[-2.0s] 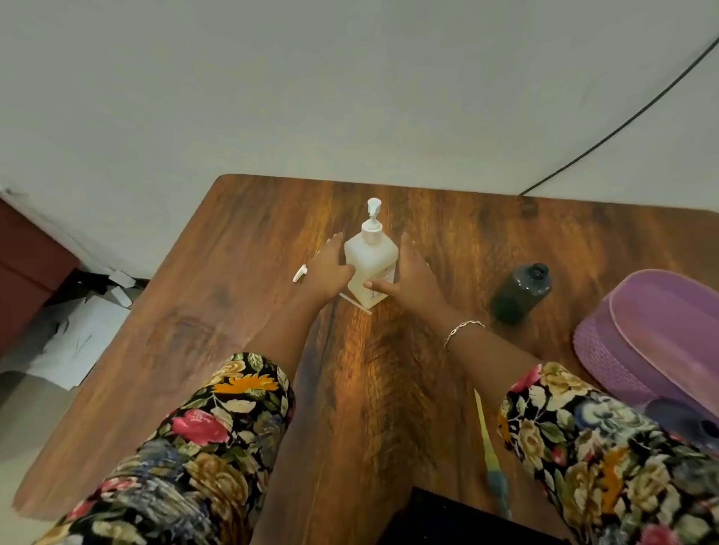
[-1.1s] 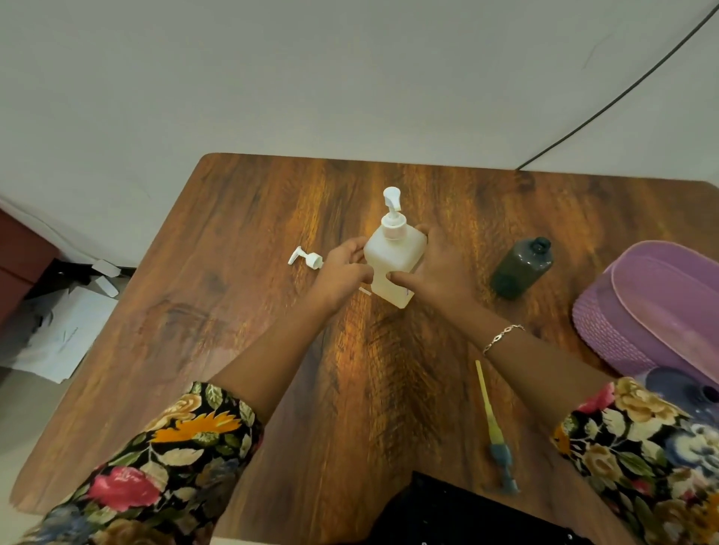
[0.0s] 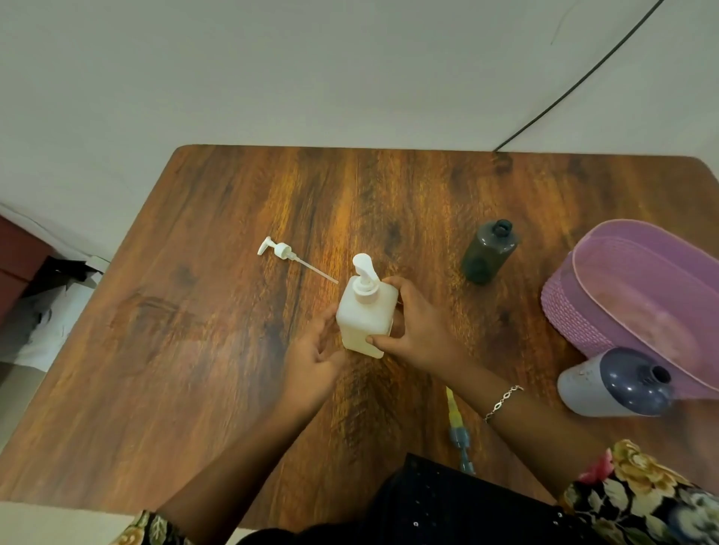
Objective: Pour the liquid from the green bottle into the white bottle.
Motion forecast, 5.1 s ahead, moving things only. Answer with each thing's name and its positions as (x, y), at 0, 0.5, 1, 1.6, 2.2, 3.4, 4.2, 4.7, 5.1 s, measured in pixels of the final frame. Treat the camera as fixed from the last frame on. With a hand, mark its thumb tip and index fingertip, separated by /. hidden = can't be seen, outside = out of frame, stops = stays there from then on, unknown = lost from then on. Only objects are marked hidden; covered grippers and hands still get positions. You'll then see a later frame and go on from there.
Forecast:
green translucent bottle: (489, 253) (489, 253) (489, 253) (492, 245) (486, 251) (434, 343) (413, 341) (411, 336) (413, 331)
left hand: (343, 350)/(343, 298) (454, 329)/(440, 265) (504, 255)/(464, 229) (484, 227)/(481, 229) (477, 256)/(482, 238) (333, 239)/(345, 249) (374, 258)/(386, 284) (374, 261)/(386, 269) (367, 238)/(381, 252)
right hand: (364, 336)/(381, 280) (435, 318)/(466, 273) (476, 272)/(529, 241) (474, 252)/(502, 226) (460, 259)/(500, 236) (412, 351)/(457, 310) (392, 346)/(429, 305) (389, 340)/(422, 300) (381, 334)/(417, 288)

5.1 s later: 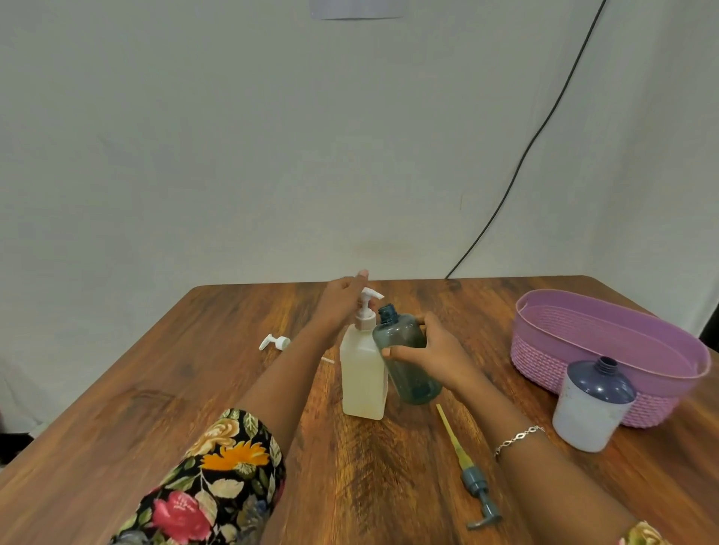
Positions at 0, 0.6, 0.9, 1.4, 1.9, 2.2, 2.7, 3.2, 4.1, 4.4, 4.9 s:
green translucent bottle: (407, 357) (408, 352) (408, 348) (409, 352) (410, 348) stops
left hand: (363, 270)/(373, 291) (377, 284)/(373, 301) (364, 313)/(366, 317) (373, 300)/(375, 313) (369, 291)/(365, 308) (371, 304)/(369, 318) (374, 299)/(375, 313) (377, 297)/(379, 311) (364, 312)/(368, 323) (370, 302)/(371, 315) (369, 306)/(371, 321)
right hand: (381, 347)/(404, 317) (381, 343)/(404, 314) (382, 339)/(404, 310) (380, 344)/(402, 312) (381, 339)/(402, 308) (379, 341)/(401, 308) (378, 334)/(399, 303) stops

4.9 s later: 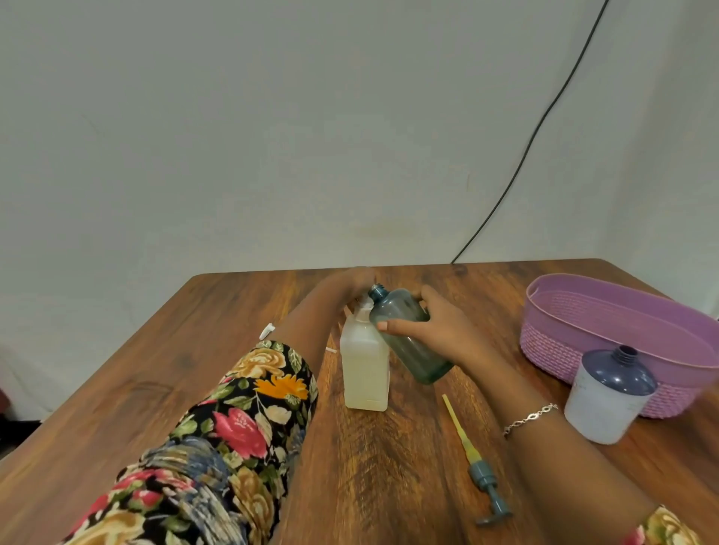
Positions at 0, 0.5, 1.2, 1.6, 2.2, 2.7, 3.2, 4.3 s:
left hand: (371, 294)/(373, 309) (369, 296)/(372, 311) (369, 294)/(372, 308) (378, 262)/(362, 287) (372, 298)/(372, 307) (372, 299)/(373, 306) (373, 295)/(374, 307) (376, 293)/(379, 303)

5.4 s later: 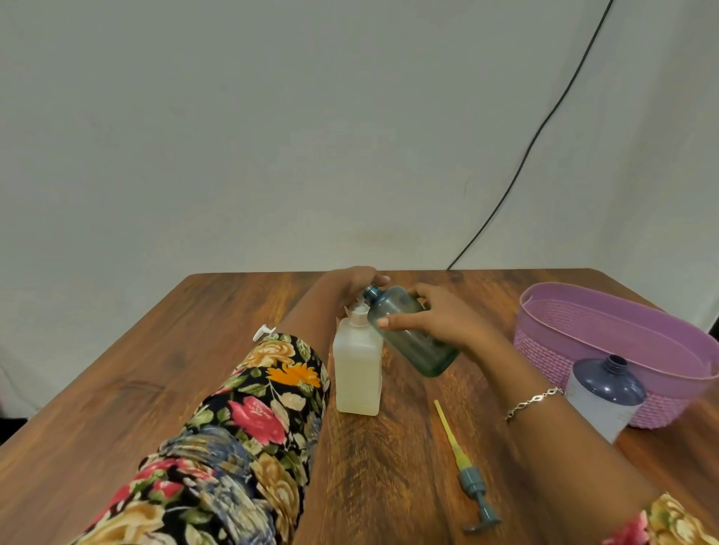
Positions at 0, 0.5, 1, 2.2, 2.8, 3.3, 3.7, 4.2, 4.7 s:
left hand: (386, 285)/(385, 299) (384, 284)/(381, 302) (378, 297)/(375, 311) (372, 303)/(366, 309) (363, 300)/(359, 312) (367, 293)/(372, 305) (362, 287)/(359, 294) (373, 268)/(366, 294) (368, 304)/(366, 312)

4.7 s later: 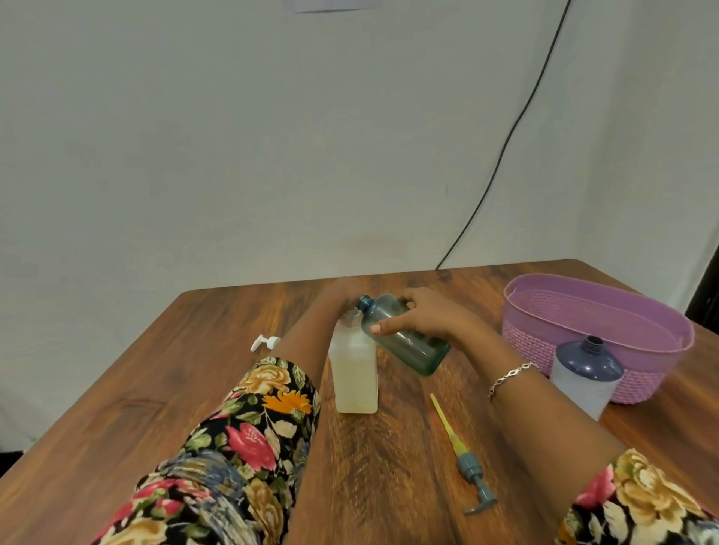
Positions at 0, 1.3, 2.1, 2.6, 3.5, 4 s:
left hand: (359, 306)/(358, 314) (358, 301)/(363, 309) (367, 262)/(354, 291) (361, 297)/(363, 306) (360, 291)/(360, 305) (360, 274)/(353, 296)

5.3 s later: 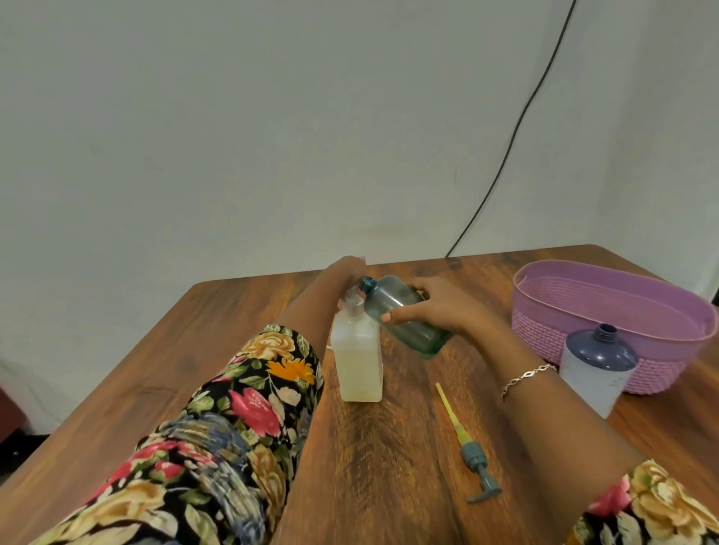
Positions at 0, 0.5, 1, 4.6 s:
left hand: (359, 270)/(354, 276) (362, 265)/(363, 284) (360, 270)/(362, 290) (363, 281)/(371, 289)

